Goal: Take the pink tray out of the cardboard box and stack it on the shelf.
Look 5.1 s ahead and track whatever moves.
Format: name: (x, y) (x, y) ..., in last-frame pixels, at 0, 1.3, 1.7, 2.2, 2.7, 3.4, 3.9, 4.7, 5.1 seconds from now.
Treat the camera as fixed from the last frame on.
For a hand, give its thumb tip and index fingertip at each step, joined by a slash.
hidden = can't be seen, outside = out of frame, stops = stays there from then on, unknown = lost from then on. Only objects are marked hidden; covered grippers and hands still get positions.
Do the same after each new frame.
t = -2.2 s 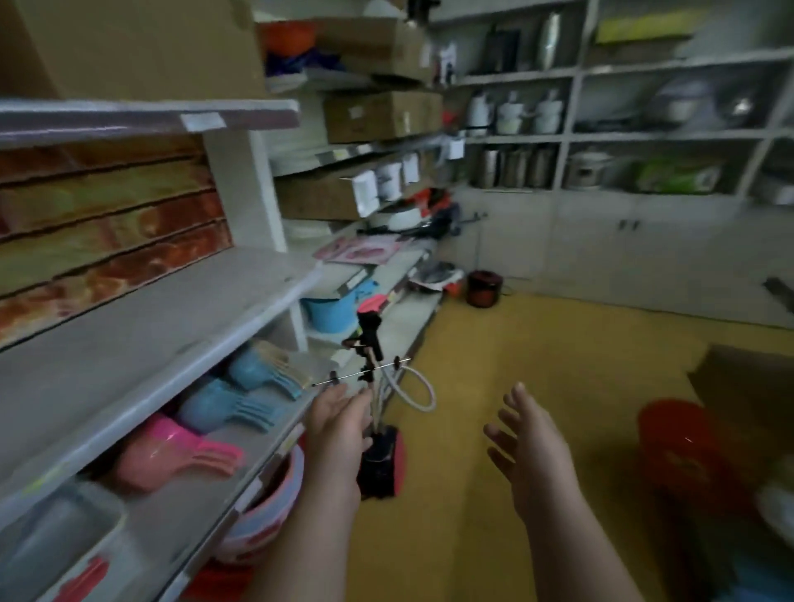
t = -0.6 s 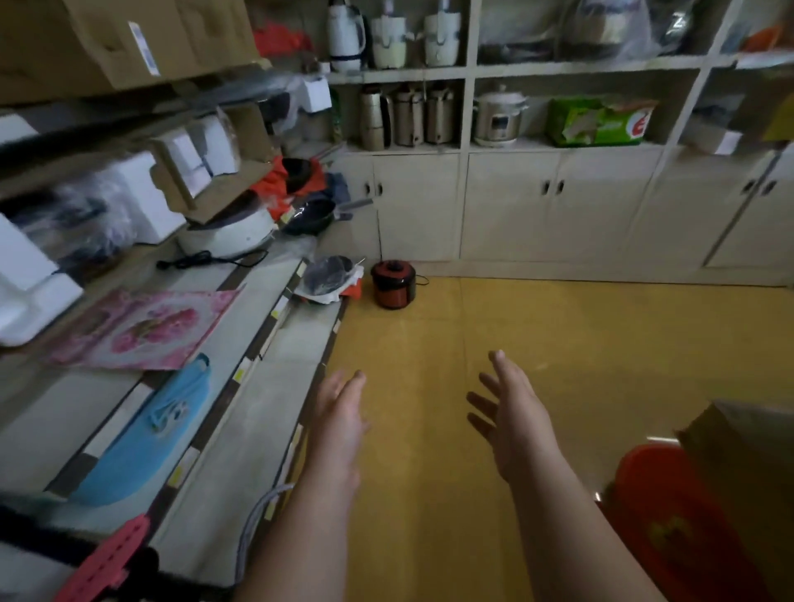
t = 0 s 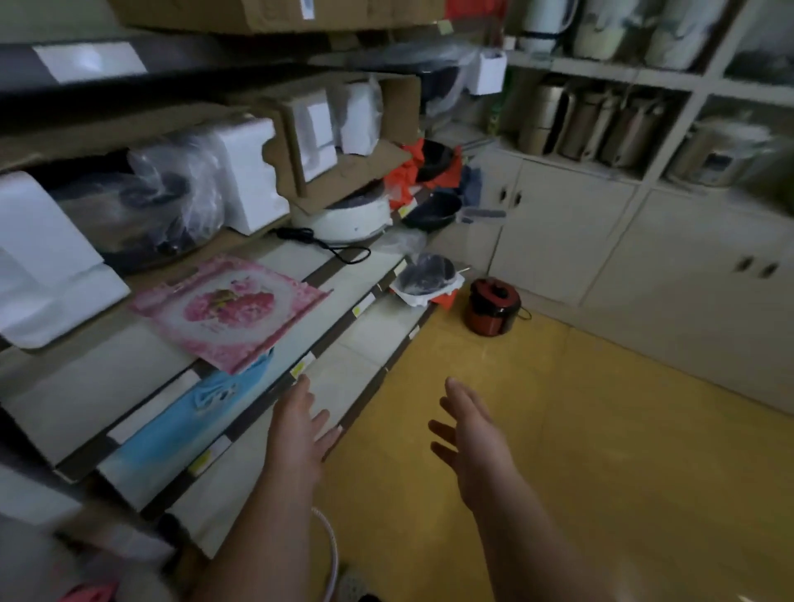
pink floral tray: (231, 310) (213, 404) outside hidden hidden hidden hidden hidden hidden
left hand: (302, 378)/(300, 382) (327, 396)/(301, 390) outside unknown
right hand: (451, 381)/(449, 381) (315, 325)/(294, 323) (356, 574)/(314, 599) unknown

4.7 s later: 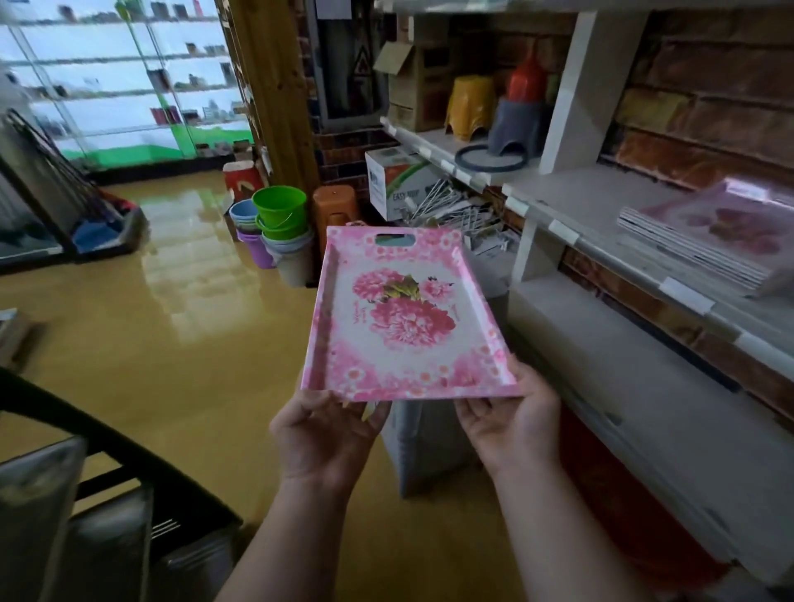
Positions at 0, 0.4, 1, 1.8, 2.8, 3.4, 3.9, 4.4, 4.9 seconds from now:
pink floral tray: (404, 310) (440, 219) (562, 193) (696, 216) (732, 191) (738, 190) stops
left hand: (336, 399)/(347, 350) (383, 264)/(393, 247) (485, 219)/(511, 208) (601, 239)/(604, 238) (673, 195)/(658, 209) (677, 213)/(667, 220) (680, 222)/(661, 228) (678, 223)/(659, 229) (675, 219)/(662, 222)
right hand: (507, 361)/(483, 356) (518, 277)/(504, 273) (604, 260)/(606, 255) (791, 280)/(766, 294) (788, 220)/(773, 256) (731, 213)/(737, 241) (731, 234)/(732, 251) (738, 238)/(737, 248) (739, 238)/(736, 253)

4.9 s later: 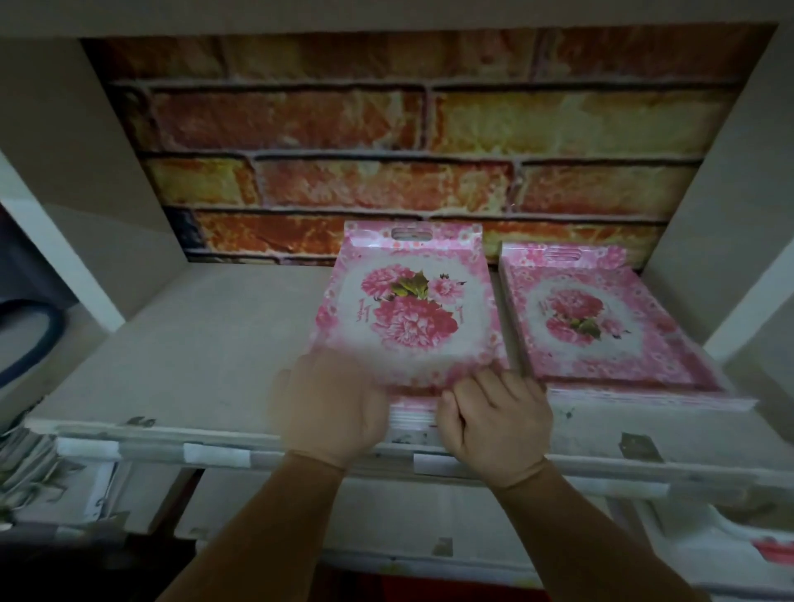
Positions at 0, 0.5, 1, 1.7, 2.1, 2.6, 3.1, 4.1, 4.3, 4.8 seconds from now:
left hand: (362, 376)/(348, 385) (300, 356)/(314, 345) (288, 341)/(317, 339) (280, 339)/(331, 334) (284, 338)/(330, 331) (303, 344)/(331, 330) (284, 334)/(336, 339) (604, 366)/(596, 347) (648, 359)/(619, 361) (634, 366)/(619, 384)
right hand: (457, 381)/(466, 396) (508, 382)/(504, 377) (541, 367)/(519, 353) (539, 359)/(509, 355) (514, 355)/(494, 356) (536, 354)/(502, 354) (522, 348)/(497, 353) (648, 376)/(630, 364) (666, 368)/(660, 375) (676, 363)/(676, 381)

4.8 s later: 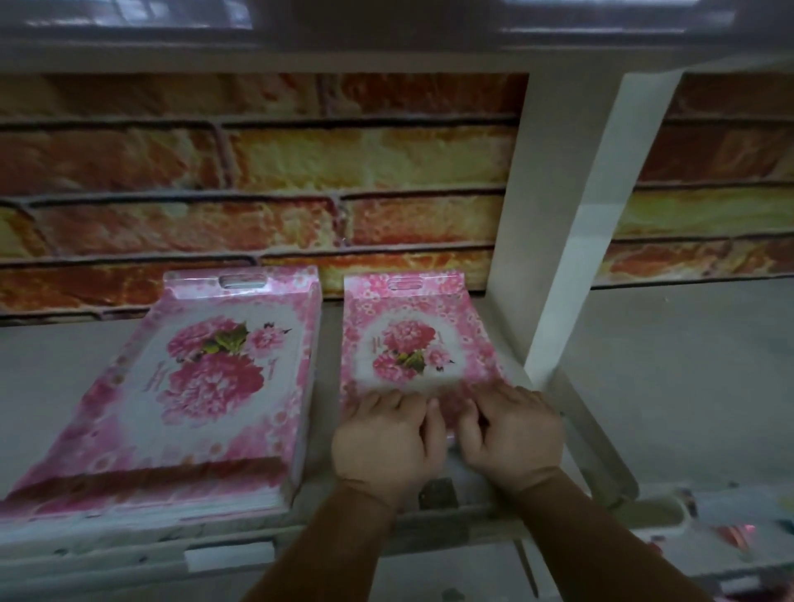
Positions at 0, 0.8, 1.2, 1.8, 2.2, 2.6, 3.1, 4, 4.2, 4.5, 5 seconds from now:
stack of small pink floral trays: (414, 351) (416, 352) (415, 355) (424, 354) (425, 355) (424, 357) (424, 356) (423, 363) (421, 366) (415, 371) (396, 390)
left hand: (426, 407)/(417, 427) (357, 392)/(362, 391) (361, 392)/(343, 369) (371, 384)/(356, 386) (419, 429)/(374, 378) (431, 444)/(391, 386) (431, 445)/(378, 381) (422, 437)/(365, 390) (423, 435)/(373, 394) (414, 434)/(380, 392) (262, 440)/(262, 423)
right hand: (468, 397)/(475, 414) (506, 386)/(517, 376) (526, 381)/(513, 378) (499, 387)/(508, 380) (468, 444)/(493, 380) (471, 442)/(501, 388) (473, 442)/(509, 393) (472, 436)/(515, 402) (472, 436)/(520, 407) (445, 439)/(493, 397) (295, 443)/(311, 414)

